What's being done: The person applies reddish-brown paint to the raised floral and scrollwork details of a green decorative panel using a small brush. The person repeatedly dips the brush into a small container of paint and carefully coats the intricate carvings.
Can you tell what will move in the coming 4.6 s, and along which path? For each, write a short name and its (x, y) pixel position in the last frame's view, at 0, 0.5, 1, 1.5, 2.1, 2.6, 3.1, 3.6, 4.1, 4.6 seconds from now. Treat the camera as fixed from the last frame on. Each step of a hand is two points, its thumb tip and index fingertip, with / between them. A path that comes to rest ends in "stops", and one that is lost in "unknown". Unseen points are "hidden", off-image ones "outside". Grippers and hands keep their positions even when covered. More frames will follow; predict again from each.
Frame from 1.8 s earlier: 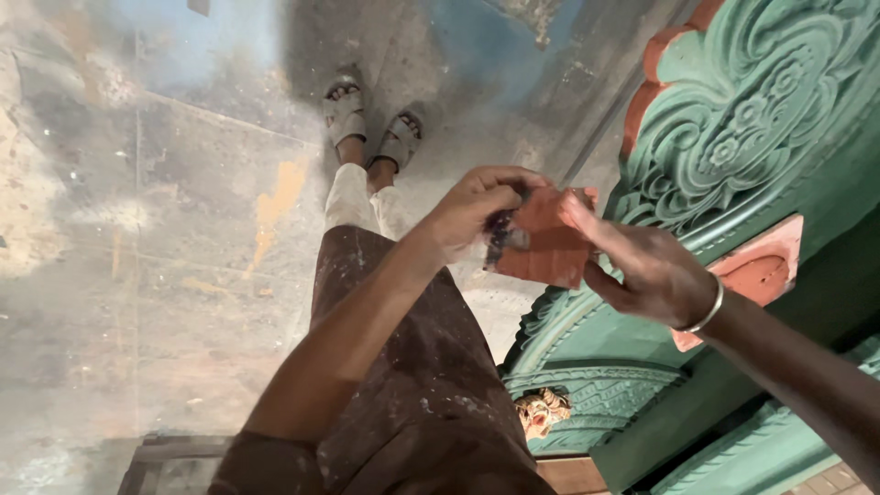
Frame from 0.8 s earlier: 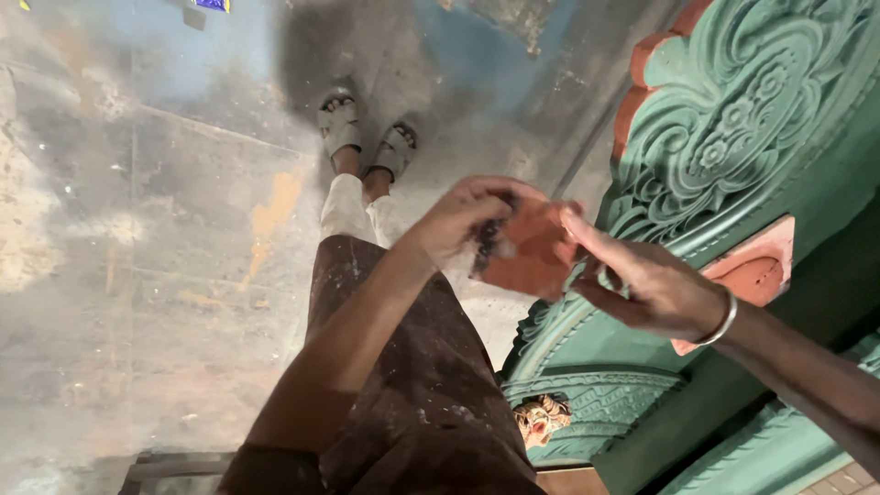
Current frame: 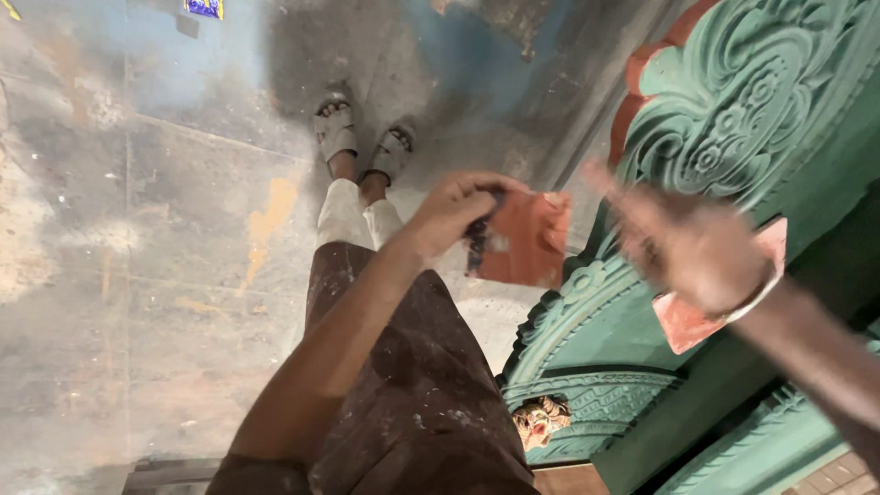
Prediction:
putty scraper coated with reddish-brown paste: (518, 238) (501, 241) (511, 244) (535, 261) (491, 214) (491, 232) (507, 252) (498, 238) (498, 245) (534, 264)
left hand: (499, 200)/(521, 192) (478, 205)/(504, 198) (488, 214)/(511, 206) (518, 222)/(550, 212) (457, 194)/(475, 179) (461, 208)/(481, 198) (487, 224)/(502, 213) (471, 208)/(495, 198) (474, 219)/(499, 208) (512, 228)/(538, 219)
right hand: (614, 222)/(588, 161) (660, 142)/(635, 97) (609, 242)/(579, 204) (584, 283)/(594, 228) (601, 266)/(576, 232) (637, 213)/(598, 178) (591, 258)/(570, 210) (649, 187)/(609, 160) (662, 200)/(621, 170) (590, 286)/(580, 239)

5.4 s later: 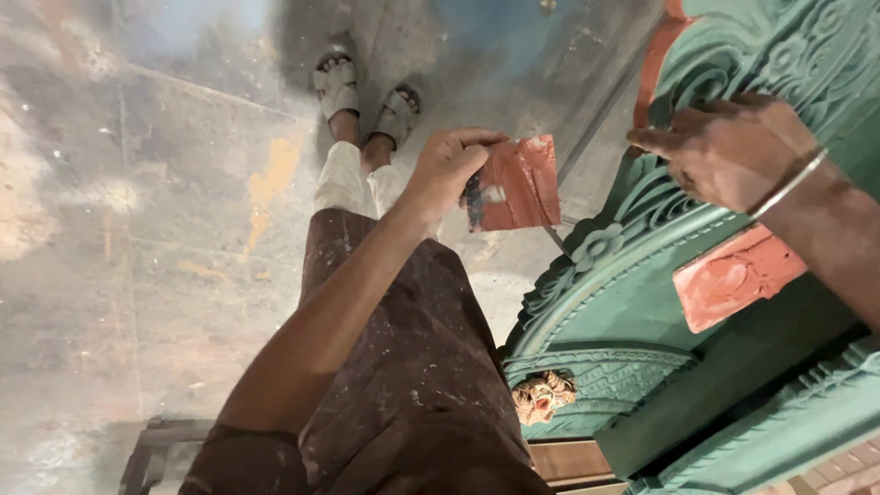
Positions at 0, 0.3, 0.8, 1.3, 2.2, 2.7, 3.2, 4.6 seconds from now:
putty scraper coated with reddish-brown paste: (514, 184) (520, 193) (498, 189) (516, 233) (529, 245) (511, 190) (587, 278) hidden
left hand: (484, 153)/(508, 145) (493, 165)/(515, 155) (473, 155)/(499, 144) (498, 191)/(522, 181) (515, 197)/(545, 191) (486, 149)/(512, 142) (576, 224)/(609, 218) unknown
right hand: (682, 159)/(638, 133) (694, 186)/(639, 165) (651, 191)/(612, 150) (574, 240)/(560, 176) (588, 276)/(595, 189) (633, 195)/(659, 125) (716, 368)/(765, 316) unknown

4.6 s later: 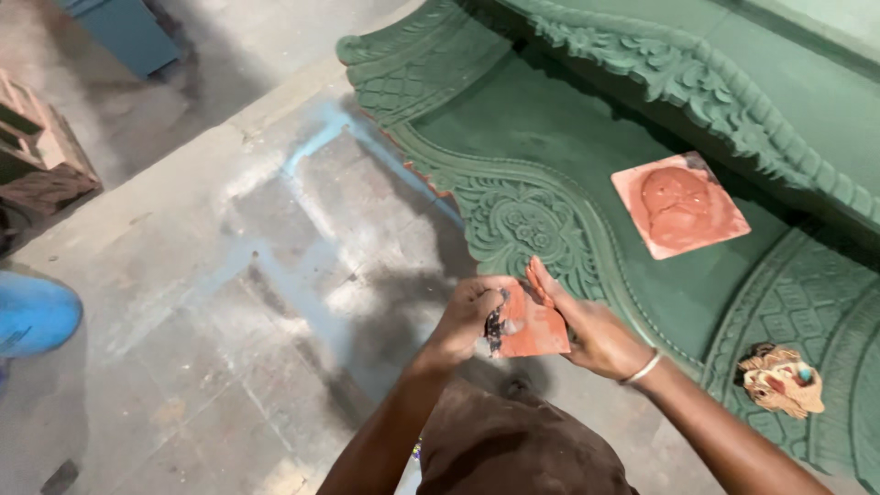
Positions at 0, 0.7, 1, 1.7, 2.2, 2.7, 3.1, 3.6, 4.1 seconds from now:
putty scraper coated with reddish-brown paste: (528, 320) (543, 239) (528, 232) (512, 271) (555, 268) (573, 255) (545, 242) (510, 261) (574, 263)
left hand: (500, 296)/(514, 302) (528, 214)/(553, 211) (525, 202)/(545, 211) (516, 250)/(525, 258) (570, 254)/(575, 264) (586, 249)/(590, 259) (557, 238)/(557, 249) (531, 257)/(528, 267) (589, 252)/(594, 261)
right hand: (560, 341)/(541, 259) (560, 271)/(577, 211) (559, 244)/(571, 196) (513, 325)/(536, 306) (524, 281)/(533, 296) (535, 286)/(545, 305) (536, 279)/(555, 302) (507, 298)/(536, 294) (561, 304)/(570, 316)

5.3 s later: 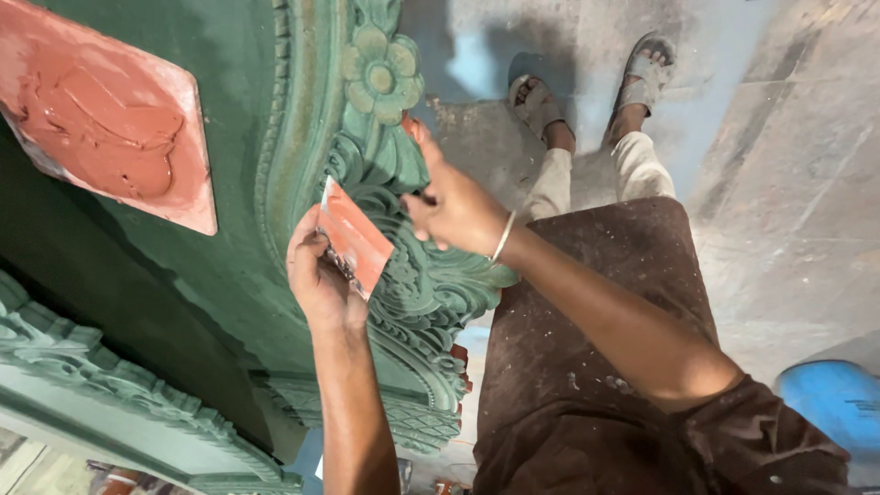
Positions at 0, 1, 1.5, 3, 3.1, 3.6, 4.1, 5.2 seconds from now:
putty scraper coated with reddish-brown paste: (352, 239) (355, 231) (361, 244) (389, 263) (383, 266) (390, 240) (340, 257) (339, 265)
left hand: (318, 240)/(323, 205) (318, 231)/(327, 195) (328, 247)/(335, 216) (352, 255)/(359, 229) (351, 257)/(362, 232) (348, 238)/(355, 209) (303, 257)/(308, 225) (305, 266)/(308, 237)
right hand: (410, 205)/(426, 125) (417, 201)/(444, 132) (439, 224)/(457, 167) (430, 246)/(438, 181) (435, 264)/(434, 196) (469, 258)/(431, 247) (375, 167)/(407, 99) (384, 193)/(423, 110)

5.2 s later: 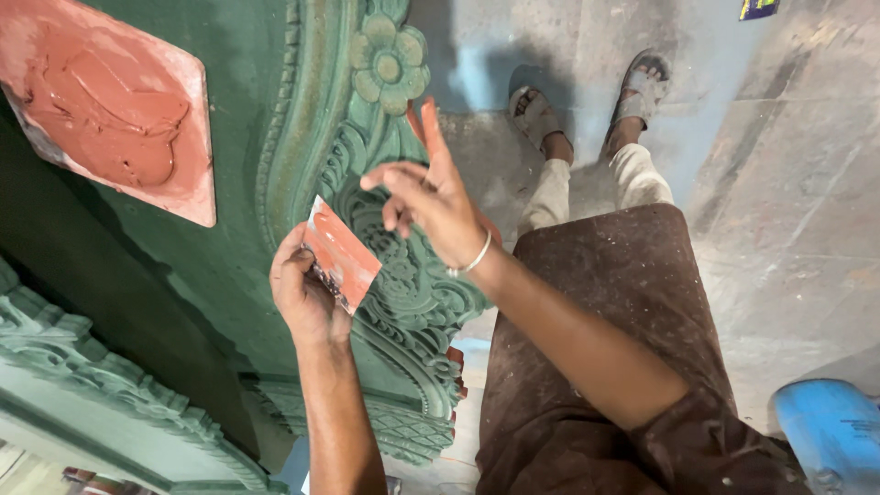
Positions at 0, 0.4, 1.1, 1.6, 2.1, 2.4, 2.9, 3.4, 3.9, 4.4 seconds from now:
putty scraper coated with reddish-brown paste: (338, 256) (342, 254) (411, 257) (407, 209) (369, 205) (358, 205) (376, 194) (390, 194) (382, 208) (371, 216)
left hand: (304, 255)/(308, 226) (308, 254)/(317, 220) (372, 241)/(387, 215) (359, 200)/(371, 174) (328, 206)/(339, 169) (318, 205)/(329, 169) (329, 190)/(339, 158) (341, 199)/(344, 166) (339, 217)/(341, 185) (332, 227)/(330, 194)
right hand: (387, 178)/(428, 100) (390, 179)/(425, 103) (501, 225)/(435, 214) (490, 241)/(439, 220) (409, 132)/(434, 63) (420, 137)/(447, 62) (435, 93)/(451, 12) (460, 81)/(430, 9) (389, 108)/(403, 19) (381, 109)/(410, 14)

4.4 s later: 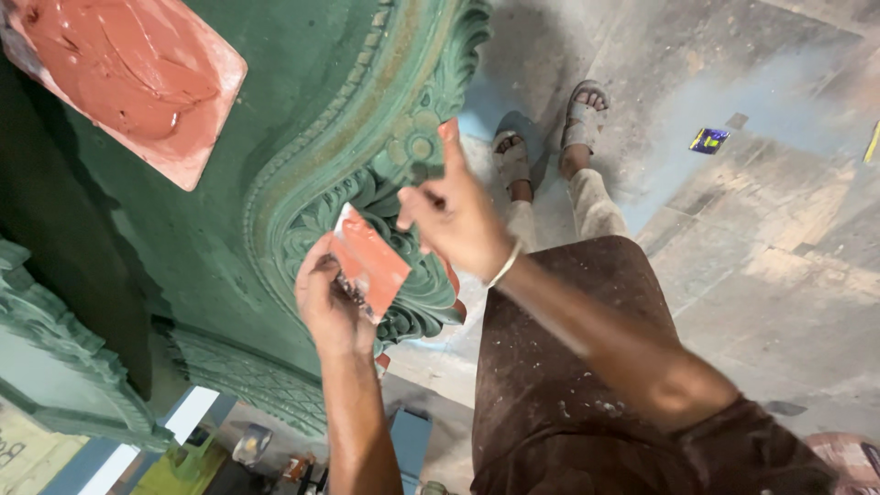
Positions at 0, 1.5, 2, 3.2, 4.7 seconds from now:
putty scraper coated with reddish-brown paste: (367, 263) (403, 259) (439, 264) outside (605, 385)
left hand: (332, 264)/(337, 233) (370, 254)/(378, 228) (408, 254)/(423, 224) outside/(320, 490) (588, 414)/(558, 386)
right hand: (410, 196)/(456, 122) (457, 165)/(452, 125) (513, 221)/(425, 217) outside outside

